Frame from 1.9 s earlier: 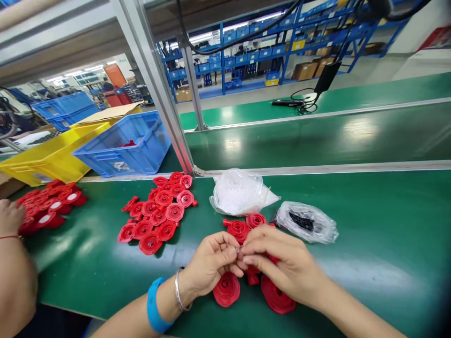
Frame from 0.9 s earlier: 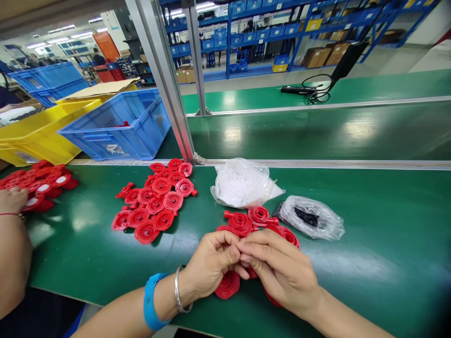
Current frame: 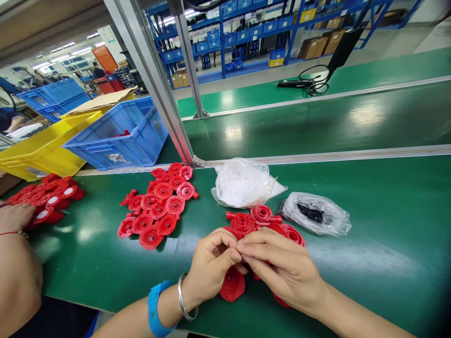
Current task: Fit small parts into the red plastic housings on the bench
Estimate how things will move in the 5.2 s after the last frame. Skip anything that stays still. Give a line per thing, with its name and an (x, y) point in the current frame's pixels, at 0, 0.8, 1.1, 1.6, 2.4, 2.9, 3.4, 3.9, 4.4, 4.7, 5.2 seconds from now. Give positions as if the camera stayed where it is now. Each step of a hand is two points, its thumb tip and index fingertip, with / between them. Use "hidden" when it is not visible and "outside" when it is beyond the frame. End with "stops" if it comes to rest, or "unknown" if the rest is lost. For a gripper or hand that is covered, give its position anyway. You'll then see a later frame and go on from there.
red plastic housing: (232, 285) (232, 285) (232, 279) (235, 263) (236, 261) (238, 265) (176, 208) (195, 214) stops
left hand: (240, 251)/(239, 254) (247, 265)/(239, 260) (233, 312)/(235, 262) (243, 289)/(244, 238) (242, 287)/(243, 242) (244, 281)/(240, 238) (211, 211)/(211, 195) (235, 188)/(239, 189) (237, 218)/(234, 212) (244, 241)/(240, 236) (246, 251)/(241, 246)
right hand: (250, 255)/(239, 252) (254, 256)/(245, 258) (258, 247)/(252, 249) (249, 261)/(240, 264) (244, 259)/(243, 246) (241, 257)/(235, 245) (310, 210)/(305, 218) (310, 209)/(308, 217) (313, 205)/(311, 212) (296, 209)/(295, 214) (258, 254)/(255, 258)

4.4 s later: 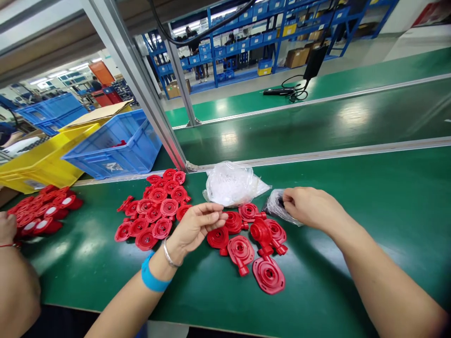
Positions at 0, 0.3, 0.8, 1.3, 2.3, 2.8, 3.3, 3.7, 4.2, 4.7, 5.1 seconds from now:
left hand: (222, 214)/(220, 210) (225, 233)/(224, 230) (227, 241)/(225, 238) (229, 248)/(226, 245) (228, 245)/(227, 246) (230, 241)/(230, 242) (231, 242)/(229, 245) (232, 247)/(230, 242) (225, 243)/(224, 229) (219, 228)/(236, 234) (217, 231)/(232, 243)
right hand: (291, 200)/(291, 207) (271, 204)/(271, 208) (237, 242)/(233, 246) (234, 245)/(234, 251) (233, 241)/(230, 243) (238, 240)/(231, 236) (238, 242)/(230, 242) (238, 244)/(232, 247) (237, 235)/(232, 237) (232, 240)/(228, 243) (229, 241)/(225, 245)

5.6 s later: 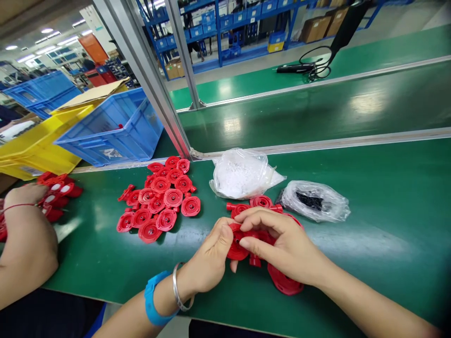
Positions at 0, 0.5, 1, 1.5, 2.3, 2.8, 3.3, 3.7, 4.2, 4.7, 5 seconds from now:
red plastic housing: (237, 241) (214, 231) hidden hidden (190, 221) stops
left hand: (227, 224)/(244, 236) (218, 225)/(222, 231) (227, 194)/(224, 191) (234, 179)/(236, 179) (246, 238)/(243, 236) (246, 237)/(244, 237) (246, 233)/(243, 238) (249, 239)/(245, 241) (245, 234)/(244, 239) (241, 225)/(242, 236) (242, 225)/(242, 236)
right hand: (245, 240)/(245, 236) (258, 218)/(256, 215) (313, 195)/(309, 203) (310, 193)/(314, 199) (260, 240)/(252, 244) (257, 240)/(252, 241) (261, 238)/(252, 239) (255, 241)/(253, 242) (254, 241)/(242, 235) (255, 235)/(240, 229) (254, 232)/(242, 227)

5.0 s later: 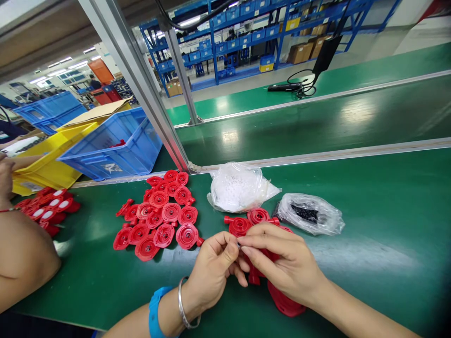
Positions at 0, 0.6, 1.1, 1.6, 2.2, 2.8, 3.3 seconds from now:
red plastic housing: (240, 227) (240, 227) (240, 227) (240, 227) (241, 238) (243, 246) (245, 250)
left hand: (237, 240)/(239, 252) (238, 242)/(239, 251) (241, 244)/(240, 254) (243, 247)/(237, 212) (240, 258)/(237, 232) (255, 277)/(241, 242) (255, 281)/(244, 245)
right hand: (249, 248)/(238, 243) (248, 251)/(238, 250) (250, 249)/(241, 253) (260, 226)/(253, 226) (254, 238)/(247, 236) (254, 240)/(246, 244) (249, 248)/(259, 242)

